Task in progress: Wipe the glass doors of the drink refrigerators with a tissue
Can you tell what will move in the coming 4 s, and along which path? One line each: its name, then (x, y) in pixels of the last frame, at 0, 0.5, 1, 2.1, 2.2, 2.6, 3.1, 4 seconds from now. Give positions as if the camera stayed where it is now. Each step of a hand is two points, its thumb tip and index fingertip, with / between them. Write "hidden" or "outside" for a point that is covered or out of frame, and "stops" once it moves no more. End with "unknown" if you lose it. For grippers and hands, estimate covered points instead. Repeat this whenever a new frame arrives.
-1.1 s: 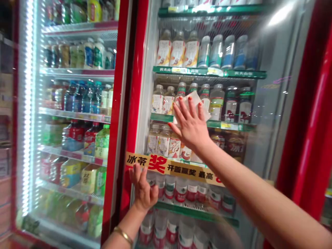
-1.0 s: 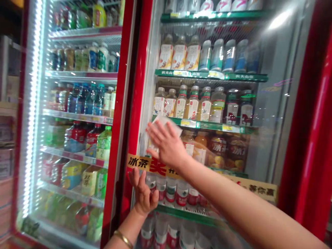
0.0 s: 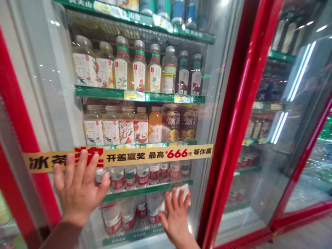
white tissue: (175, 199) (156, 171) (151, 166) (72, 177) (117, 180) (95, 162) (109, 155) (97, 175)
left hand: (109, 172)/(97, 158) (108, 172)/(97, 158) (97, 175)/(94, 158) (105, 184)/(77, 177) (132, 189)/(120, 173) (135, 172)/(100, 160) (140, 166)/(116, 149) (127, 181)/(110, 160)
right hand: (163, 213)/(164, 192) (131, 191)/(139, 163) (130, 184)/(139, 156) (190, 174)/(193, 162) (191, 178)/(193, 165) (189, 183)/(193, 172) stops

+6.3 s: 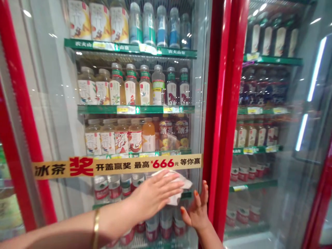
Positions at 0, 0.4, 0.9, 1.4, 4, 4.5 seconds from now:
white tissue: (173, 187) (109, 185) (92, 212) (67, 244) (147, 184) (137, 207)
left hand: (169, 197)/(183, 190) (127, 193)/(118, 174) (108, 217)/(97, 203) (92, 241)/(72, 231) (144, 212)/(131, 188) (95, 198)/(84, 186)
right hand: (184, 204)/(195, 195) (178, 200)/(178, 189) (180, 198)/(179, 188) (176, 200)/(177, 186) (128, 223)/(138, 193) (128, 222)/(133, 196)

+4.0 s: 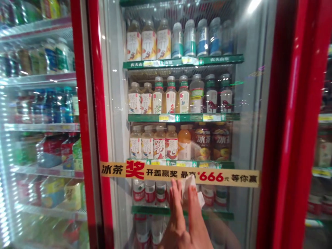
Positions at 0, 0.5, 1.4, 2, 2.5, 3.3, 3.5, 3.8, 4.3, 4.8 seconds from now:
white tissue: (191, 193) (183, 216) (204, 230) (196, 222) (170, 199) (193, 190) (190, 187) (181, 187) (155, 189) (116, 166)
left hand: (190, 224)/(176, 194) (142, 197)/(138, 185) (144, 203)/(138, 188) (144, 200)/(138, 187) (145, 200)/(138, 188) (143, 200)/(137, 189) (143, 200)/(137, 188) (143, 200)/(137, 189) (138, 207)/(132, 197) (137, 209)/(130, 199)
right hand: (176, 231)/(186, 201) (174, 230)/(179, 204) (182, 245)/(197, 225) (180, 244)/(192, 217) (161, 221)/(169, 190) (173, 196)/(188, 177) (174, 202)/(183, 180) (168, 205)/(177, 183) (152, 210)/(143, 180) (113, 188)/(102, 163)

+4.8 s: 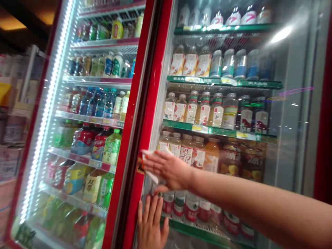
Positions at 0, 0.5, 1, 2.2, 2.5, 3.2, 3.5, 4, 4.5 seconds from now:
white tissue: (155, 164) (235, 185) outside outside (196, 185) outside outside outside outside
left hand: (161, 214)/(161, 201) (162, 213)/(162, 200) (163, 214)/(160, 199) (160, 217)/(161, 200) (140, 242)/(135, 214) (167, 241)/(174, 225) (169, 233)/(177, 220) (165, 230)/(174, 221) (162, 231)/(170, 221)
right hand: (151, 185)/(143, 159) (220, 202)/(223, 181) outside outside (175, 199)/(179, 179) outside outside outside/(187, 246) outside

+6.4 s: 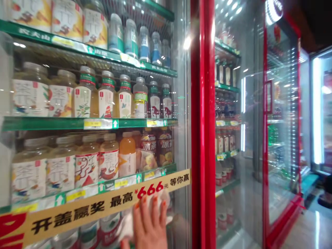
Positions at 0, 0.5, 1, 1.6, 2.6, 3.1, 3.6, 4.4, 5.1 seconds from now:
white tissue: (143, 220) (174, 213) (179, 203) (178, 187) (143, 152) (102, 197) (158, 117) (131, 103) (148, 103)
right hand: (130, 227)/(133, 206) (157, 220)/(169, 202) (163, 209)/(174, 189) (156, 205)/(165, 185) (124, 179)/(117, 158) (111, 192)/(86, 174) (146, 136)/(141, 113) (117, 120)/(110, 97) (142, 99)/(142, 78)

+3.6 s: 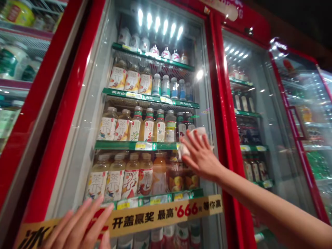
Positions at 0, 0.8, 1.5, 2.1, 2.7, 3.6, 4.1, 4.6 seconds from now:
white tissue: (193, 142) (175, 133) (184, 131) (194, 111) (180, 89) (206, 191) (207, 194) outside
left hand: (108, 219)/(110, 198) (117, 191)/(110, 170) (119, 190)/(113, 167) (122, 171)/(108, 147) (120, 172)/(108, 151) unknown
right hand: (183, 157)/(181, 139) (166, 145)/(161, 128) (180, 129)/(180, 114) (178, 118)/(182, 106) (164, 88)/(172, 77) (196, 202)/(200, 180) (194, 206)/(201, 185) outside

